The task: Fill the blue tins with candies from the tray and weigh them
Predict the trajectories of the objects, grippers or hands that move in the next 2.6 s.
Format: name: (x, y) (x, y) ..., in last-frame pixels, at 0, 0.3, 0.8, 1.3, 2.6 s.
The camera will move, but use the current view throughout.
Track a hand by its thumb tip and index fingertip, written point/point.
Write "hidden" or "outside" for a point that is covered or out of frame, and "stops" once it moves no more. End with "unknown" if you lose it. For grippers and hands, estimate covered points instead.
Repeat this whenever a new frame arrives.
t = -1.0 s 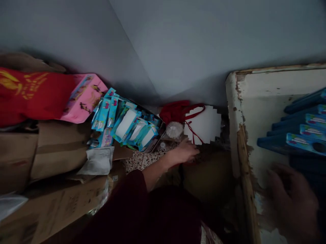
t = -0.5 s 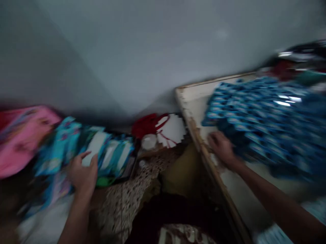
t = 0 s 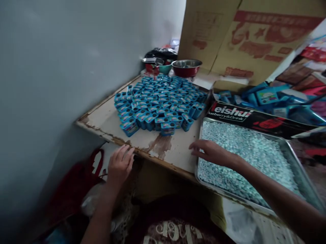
left hand: (131, 156)/(135, 148) (144, 148)/(149, 141) (147, 145)/(150, 142) (123, 158)/(129, 151) (109, 164)/(110, 160)
right hand: (194, 153)/(191, 151) (230, 152)/(226, 150) (213, 122)/(208, 122) (183, 99)/(182, 102) (165, 92)/(161, 92)

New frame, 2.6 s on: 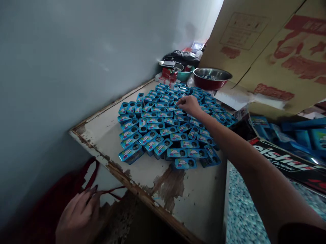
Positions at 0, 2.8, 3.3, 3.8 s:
blue candy tin: (131, 153) (131, 153) (136, 144) (136, 146)
left hand: (97, 200)/(100, 193) (126, 167)/(110, 149) (142, 148)/(124, 137) (107, 152)/(97, 146)

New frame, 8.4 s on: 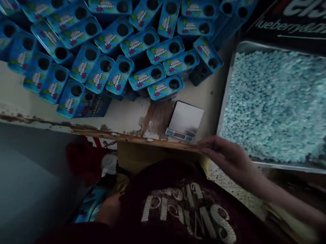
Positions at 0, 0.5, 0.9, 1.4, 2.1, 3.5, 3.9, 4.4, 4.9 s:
blue candy tin: (83, 102) (83, 102) (83, 102) (83, 102) (83, 102) (84, 104) (194, 110) (199, 100) (199, 102)
right hand: (200, 146)/(197, 146) (189, 142)/(187, 134) (190, 133)/(187, 123) (190, 138)/(186, 127) (179, 134)/(174, 123) (240, 111)/(238, 105) (245, 112)/(244, 105) (239, 113)/(238, 106) (238, 111)/(240, 105)

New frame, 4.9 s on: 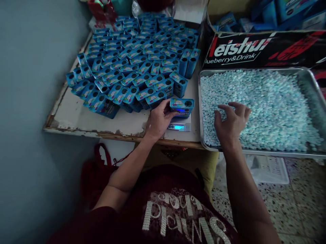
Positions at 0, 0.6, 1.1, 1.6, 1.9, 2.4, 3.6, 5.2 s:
blue candy tin: (182, 106) (181, 108) (181, 108) (181, 108) (181, 108) (181, 108) (229, 98) (184, 108)
left hand: (179, 112)/(174, 101) (140, 121)/(140, 119) (136, 135)/(139, 132) (141, 133)/(143, 130) (153, 126)/(154, 119) (169, 123)/(165, 110) (214, 95)/(227, 91) (139, 121)/(132, 115)
right hand: (217, 111)/(217, 107) (224, 112)/(231, 103) (240, 110)/(240, 110) (230, 113)/(236, 113) (219, 117)/(224, 117) (220, 121)/(217, 121) (223, 103)/(224, 102) (242, 103)/(236, 99)

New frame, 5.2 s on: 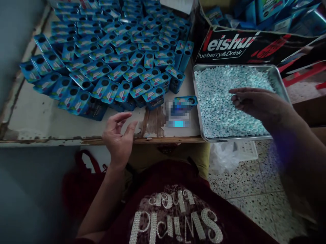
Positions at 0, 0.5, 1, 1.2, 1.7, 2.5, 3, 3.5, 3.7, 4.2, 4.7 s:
blue candy tin: (184, 104) (184, 104) (184, 104) (184, 104) (197, 107) (183, 104) stops
left hand: (136, 121)/(128, 115) (146, 124)/(139, 115) (174, 115)/(167, 99) (179, 113)/(170, 98) (186, 107)/(194, 101) (182, 110)/(173, 99) (171, 110)/(160, 98) (160, 102)/(159, 94) (158, 103)/(159, 94) (170, 108)/(166, 85) (173, 110)/(175, 90)
right hand: (234, 97)/(229, 93) (218, 95)/(220, 96) (224, 101)/(223, 96) (221, 99)/(219, 97) (210, 101)/(206, 104) (213, 105)/(210, 100) (207, 103)/(202, 101) (204, 95)/(202, 93) (200, 94)/(199, 93) (209, 95)/(207, 92) (211, 96)/(207, 93)

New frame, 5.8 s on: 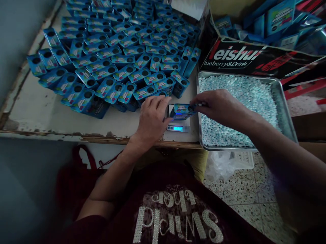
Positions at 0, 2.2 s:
blue candy tin: (183, 110) outside
left hand: (169, 115)/(172, 99) outside

